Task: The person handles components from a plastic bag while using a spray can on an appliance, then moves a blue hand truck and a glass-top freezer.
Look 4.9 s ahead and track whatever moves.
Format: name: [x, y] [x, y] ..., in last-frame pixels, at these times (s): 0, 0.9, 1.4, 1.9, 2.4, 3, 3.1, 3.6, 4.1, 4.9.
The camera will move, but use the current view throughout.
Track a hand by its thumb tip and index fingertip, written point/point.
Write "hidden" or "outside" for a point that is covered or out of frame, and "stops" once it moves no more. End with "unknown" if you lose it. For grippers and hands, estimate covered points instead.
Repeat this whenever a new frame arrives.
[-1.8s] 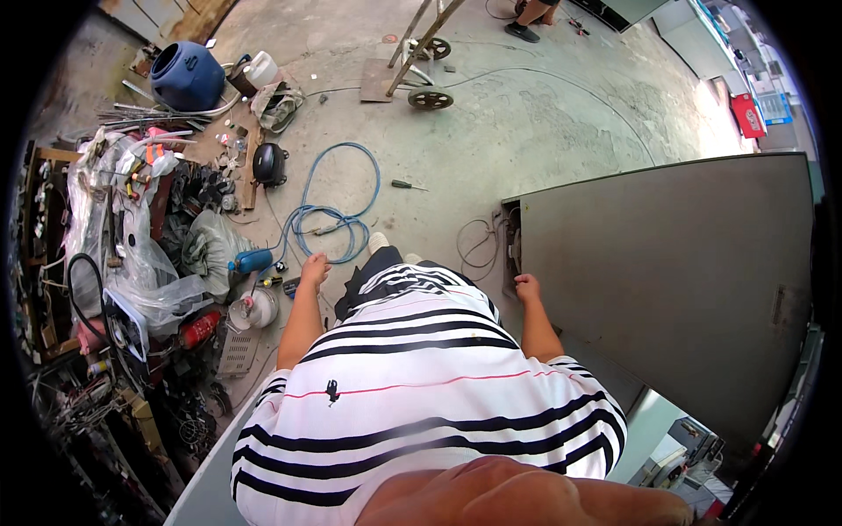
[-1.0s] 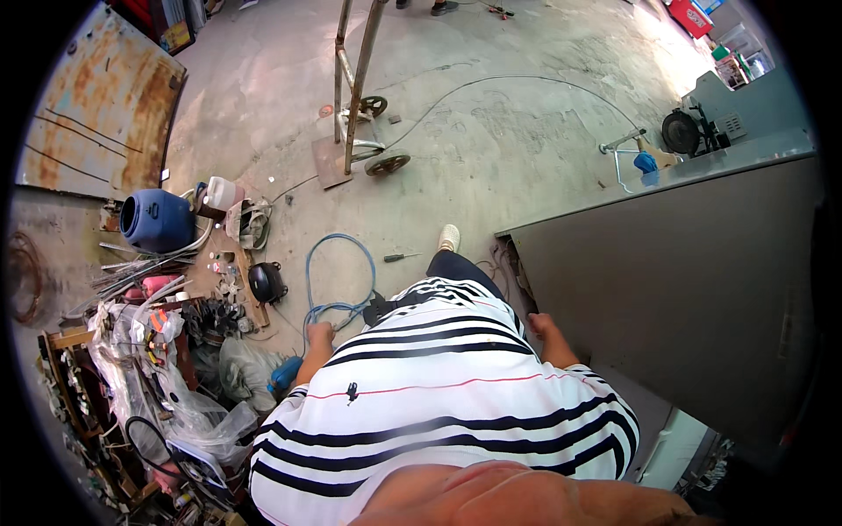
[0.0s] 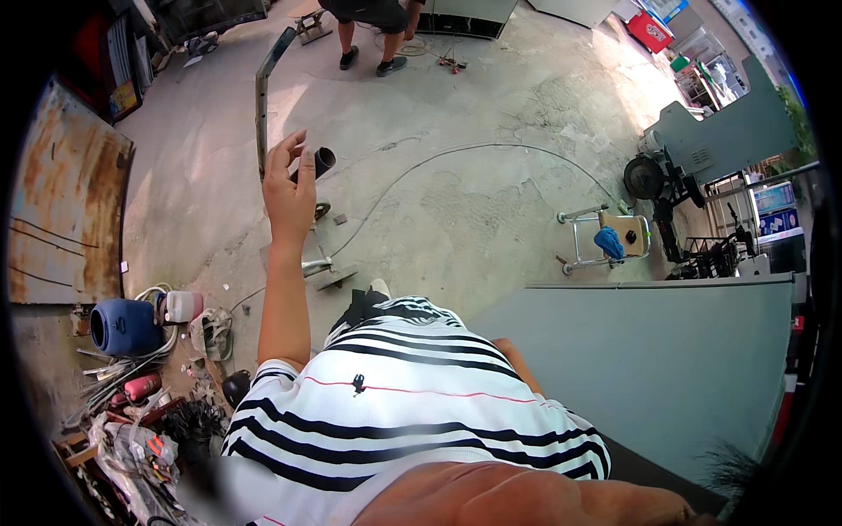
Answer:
rusty two-wheeled hand truck: [308, 217] [308, 217] [301, 229] [317, 235] [323, 227] [337, 193] [338, 190] [329, 168] [330, 170] [317, 277]
left hand: [308, 150]/[304, 135] [289, 146]/[288, 156] [403, 168]/[378, 177] [454, 246]/[434, 261] [473, 191]/[458, 189] [453, 54]/[451, 59] [443, 42]/[442, 48] [394, 29]/[391, 28] [406, 57]/[401, 62] [399, 116]/[392, 121]
right hand: [488, 350]/[487, 350] [252, 41]/[249, 38] [374, 52]/[368, 67] [440, 98]/[428, 108] [428, 73]/[416, 78] [354, 27]/[339, 28] [340, 27]/[324, 28] [398, 29]/[382, 33] [395, 34]/[389, 33] [357, 125]/[348, 127]

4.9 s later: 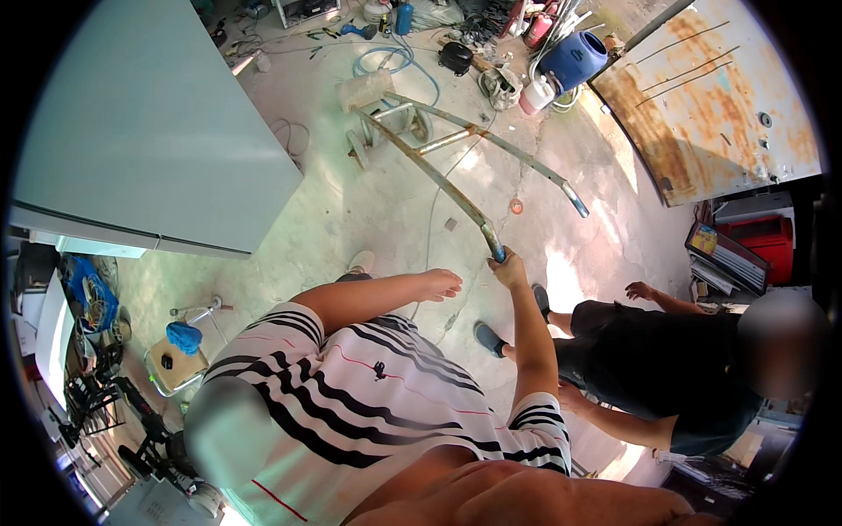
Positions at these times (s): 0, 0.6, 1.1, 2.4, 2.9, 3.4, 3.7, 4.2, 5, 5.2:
rusty two-wheeled hand truck: [441, 142] [414, 81] [400, 63] [308, 40] [320, 52] stops
left hand: [458, 284]/[461, 283] [400, 186]/[404, 190] [398, 133]/[401, 137] [391, 351]/[393, 350] [312, 359]/[316, 360] [359, 368]/[364, 368] [304, 412]/[313, 410] [284, 393]/[293, 389] [272, 396]/[277, 392] [282, 398]/[285, 390]
right hand: [492, 260]/[498, 256] [504, 145]/[515, 139] [507, 90]/[514, 83] outside [349, 168]/[343, 168] [225, 256]/[218, 255] [185, 262]/[181, 258] [181, 247]/[178, 239] [172, 259]/[170, 250] [168, 266]/[165, 257]

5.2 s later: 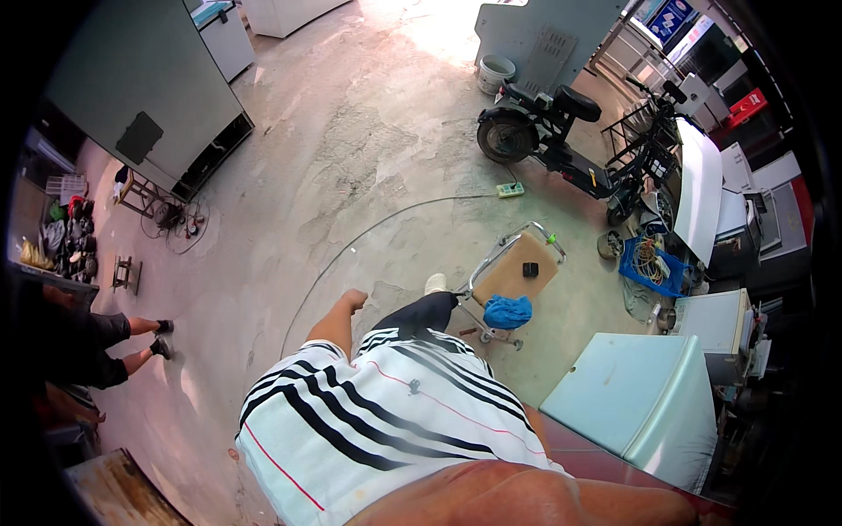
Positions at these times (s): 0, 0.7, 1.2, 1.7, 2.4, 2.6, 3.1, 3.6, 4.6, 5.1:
left hand: [362, 295]/[361, 303] [313, 301]/[315, 307] [241, 107]/[272, 90] [309, 77]/[322, 76] [370, 18]/[370, 16] [365, 36]/[359, 37] outside outside outside outside
right hand: [510, 412]/[517, 418] [480, 297]/[480, 302] [379, 68]/[352, 85] outside [354, 19]/[345, 29] outside [427, 4]/[429, 6] outside outside/[482, 2] outside

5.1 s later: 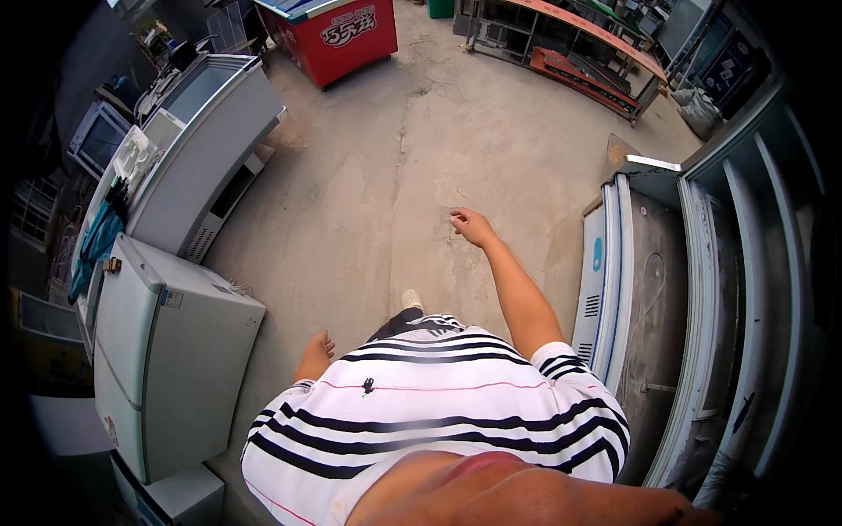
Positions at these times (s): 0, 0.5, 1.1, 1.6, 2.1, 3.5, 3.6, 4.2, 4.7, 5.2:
rusty platform cart with blue handle: [621, 153] [621, 153] [621, 153] [621, 153] [621, 153] [621, 153] [621, 153] [673, 178] [665, 184] [664, 178]
left hand: [329, 338]/[329, 334] [356, 176]/[355, 180] [366, 114]/[366, 124] [413, 61]/[410, 67] [485, 50]/[480, 55] [640, 90]/[636, 92] [645, 93]/[641, 95] [726, 176]/[731, 180] [727, 190]/[735, 197] [718, 171]/[727, 182]
right hand: [451, 219]/[452, 213] [528, 325]/[522, 328] [471, 49]/[472, 50] [505, 203]/[504, 211] [554, 79]/[555, 86] [658, 136]/[657, 141] [659, 137]/[658, 142] [605, 76]/[603, 75] [617, 65]/[612, 64] [622, 83]/[618, 84]

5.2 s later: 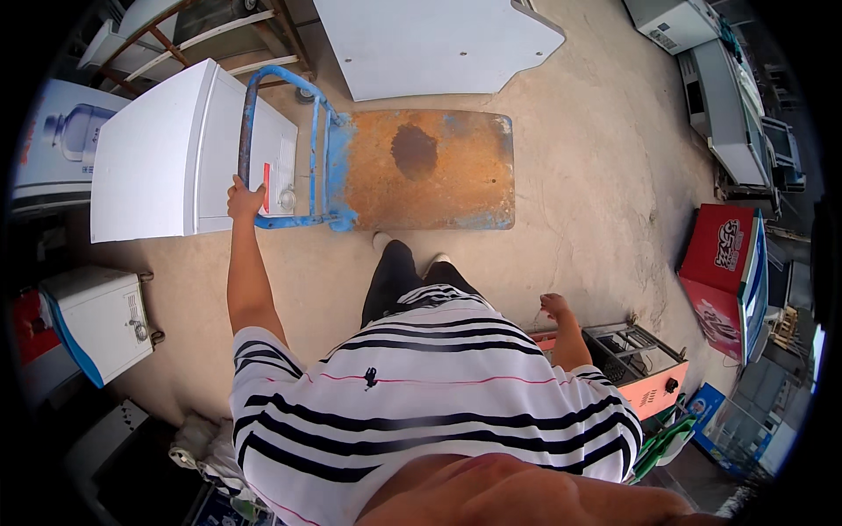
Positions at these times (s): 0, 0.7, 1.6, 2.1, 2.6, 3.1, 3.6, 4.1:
rusty platform cart with blue handle: [392, 168] [430, 176] [348, 275] [275, 329] [235, 370] [229, 415] [239, 440] [248, 450]
left hand: [264, 186]/[234, 176] [266, 240]/[265, 219] [208, 286]/[216, 262] [199, 304]/[209, 292] [188, 360]/[195, 352] [192, 421]/[206, 423] [165, 312]/[168, 301] [178, 299]/[180, 295]
right hand: [539, 296]/[540, 298] [327, 180]/[358, 162] [266, 307]/[288, 314] [228, 362]/[239, 363] [226, 418]/[231, 418] [222, 441]/[228, 448] [252, 491]/[254, 500] [217, 371]/[227, 365]

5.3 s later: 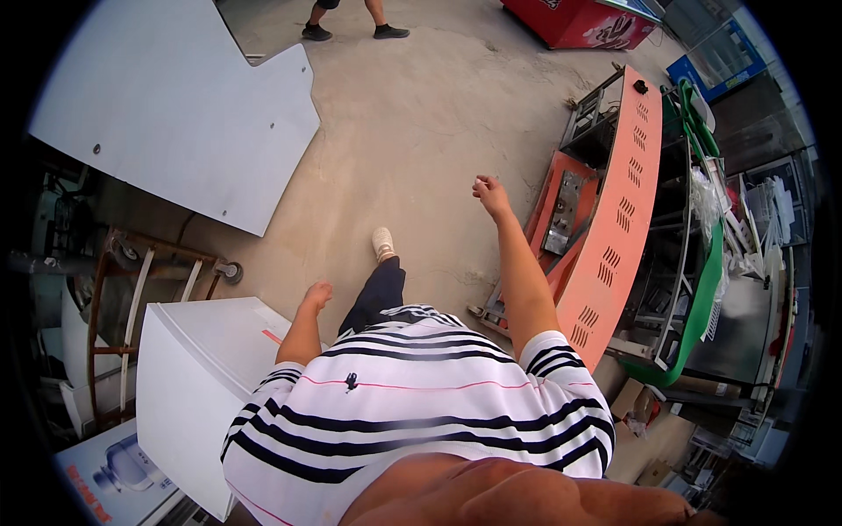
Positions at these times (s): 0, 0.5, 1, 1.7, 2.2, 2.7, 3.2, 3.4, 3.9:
red and blue glass-top freezer: [581, 21] [581, 21] [581, 21] [581, 21] [581, 21] [581, 21] outside stops
left hand: [331, 285]/[332, 285] [325, 133]/[324, 138] [377, 23]/[379, 26] outside outside outside outside outside outside
right hand: [476, 181]/[477, 178] [496, 261]/[492, 268] [482, 59]/[482, 63] [504, 39]/[507, 45] [520, 28]/[524, 35] outside/[575, 1] [576, 3]/[579, 11] outside/[577, 5] outside

